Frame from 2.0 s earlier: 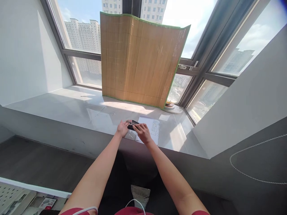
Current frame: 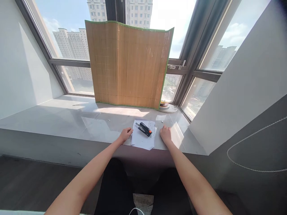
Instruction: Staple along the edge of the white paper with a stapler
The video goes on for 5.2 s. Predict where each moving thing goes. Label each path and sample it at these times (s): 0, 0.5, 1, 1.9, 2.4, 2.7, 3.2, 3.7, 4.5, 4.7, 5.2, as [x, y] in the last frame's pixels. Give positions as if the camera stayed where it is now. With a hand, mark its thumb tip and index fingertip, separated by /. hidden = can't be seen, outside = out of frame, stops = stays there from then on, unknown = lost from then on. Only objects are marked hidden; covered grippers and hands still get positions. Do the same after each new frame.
black stapler: [144, 129] [144, 129] [144, 129] [144, 129] [144, 129] [144, 129] [146, 127] [147, 129] [151, 128] [151, 127] [146, 132]
left hand: [133, 129]/[131, 133] [130, 119]/[131, 118] [131, 130]/[133, 131] unknown
right hand: [162, 129]/[160, 129] [162, 129]/[161, 128] [162, 129]/[160, 128] [158, 131]/[157, 132] [158, 131]/[156, 131] [158, 131]/[156, 132] [146, 133]/[146, 128] [148, 134]/[146, 130] [151, 130]/[150, 127] [151, 130]/[151, 127] [147, 134]/[146, 131]

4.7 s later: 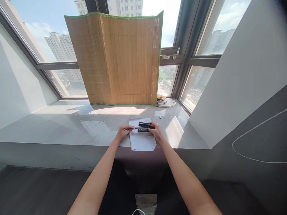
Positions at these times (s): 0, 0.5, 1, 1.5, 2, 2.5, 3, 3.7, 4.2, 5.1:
black stapler: [145, 127] [141, 133] [158, 129] [162, 134] [158, 132] [157, 132] [157, 133] [162, 129] [163, 129] [152, 127]
white paper sheets: [142, 135] [142, 135] [142, 134] [142, 134] [142, 133] [142, 133] [142, 133] [142, 133] [142, 133] [151, 135]
left hand: [133, 129]/[134, 128] [135, 134]/[137, 129] [137, 134]/[139, 130] [144, 138]/[147, 134] [151, 146]/[156, 138] [151, 146]/[156, 138] [151, 146]/[156, 138] [151, 145]/[154, 134] [149, 140]/[150, 138] [120, 129]/[119, 126]
right hand: [148, 129]/[148, 125] [144, 134]/[142, 130] [160, 130]/[159, 126] [164, 135]/[161, 130] [161, 133]/[155, 127] [160, 133]/[154, 129] [160, 134]/[153, 129] [166, 130]/[162, 124] [165, 130]/[165, 125] [154, 130]/[154, 127]

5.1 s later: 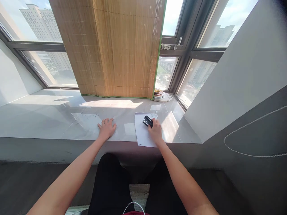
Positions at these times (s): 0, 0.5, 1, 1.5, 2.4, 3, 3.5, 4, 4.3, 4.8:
black stapler: [148, 122] [159, 124] [145, 121] [123, 119] [142, 122] [141, 122] stops
white paper sheets: [147, 130] [157, 129] [143, 127] [122, 126] [141, 128] stops
left hand: [114, 123]/[113, 120] [114, 124]/[113, 120] [108, 125]/[110, 121] [101, 125]/[102, 122] [129, 128]/[132, 123] [131, 129]/[131, 123] [131, 129]/[130, 124] [131, 129]/[131, 124] [131, 129]/[131, 124] [131, 129]/[130, 122]
right hand: [150, 125]/[150, 122] [163, 113]/[161, 114] [141, 113]/[143, 109] [120, 111]/[121, 108] [140, 112]/[141, 108] [144, 124]/[142, 120] [148, 118]/[144, 119] [149, 119]/[145, 119] [148, 119]/[145, 120] [146, 118]/[145, 118]

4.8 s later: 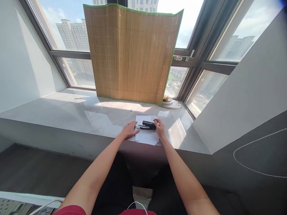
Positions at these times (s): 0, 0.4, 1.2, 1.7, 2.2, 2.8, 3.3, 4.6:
small strip of staples: hidden hidden [127, 129] hidden hidden [167, 120] [167, 117] [167, 117]
left hand: [139, 130]/[139, 123] [120, 121]/[126, 117] [122, 123]/[129, 120] [124, 123]/[130, 120] [123, 123]/[130, 121] [121, 124]/[127, 120] [127, 114]/[129, 115] [139, 121]/[141, 120]
right hand: [154, 122]/[153, 121] [146, 126]/[143, 124] [149, 124]/[151, 123] [126, 128]/[125, 129] [127, 128]/[127, 129] [167, 119]/[167, 119] [167, 122]/[166, 121] [150, 128]/[149, 123]

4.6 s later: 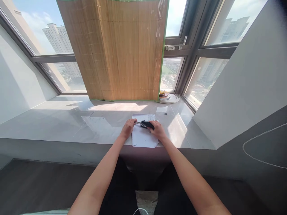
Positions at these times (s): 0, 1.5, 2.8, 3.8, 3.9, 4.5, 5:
black stapler: [147, 125] [150, 124] [165, 130] [131, 128] [133, 129] [149, 130] [149, 129]
white paper sheets: [145, 131] [145, 131] [162, 132] [128, 131] [131, 132] [147, 133] [147, 131]
left hand: [135, 123]/[137, 121] [136, 124]/[137, 120] [133, 122]/[134, 122] [112, 123]/[113, 125] [112, 123]/[113, 125] [137, 125]/[139, 122] [138, 126]/[140, 122]
right hand: [148, 128]/[147, 124] [151, 127]/[150, 122] [161, 116]/[163, 112] [130, 117]/[135, 110] [133, 117]/[137, 110] [145, 117]/[150, 111] [151, 129]/[148, 122]

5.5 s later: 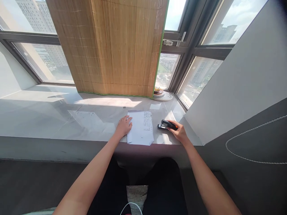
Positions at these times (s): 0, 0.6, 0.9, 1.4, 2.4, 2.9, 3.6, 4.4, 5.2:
black stapler: [167, 125] [161, 127] [161, 127] [159, 127] [159, 128] [161, 126] [162, 126] [160, 127] [160, 128]
left hand: [130, 123]/[132, 119] [131, 123]/[132, 119] [135, 126]/[137, 127] [151, 140]/[156, 133] [152, 139]/[157, 133] [151, 139]/[156, 134] [151, 138]/[155, 131] [151, 139]/[156, 133] [151, 139]/[157, 135]
right hand: [167, 127]/[166, 122] [161, 130]/[158, 122] [162, 129]/[158, 122] [162, 129]/[157, 122] [163, 129]/[155, 125] [165, 129]/[159, 122] [167, 129]/[161, 121] [165, 129]/[159, 122] [163, 130]/[157, 123]

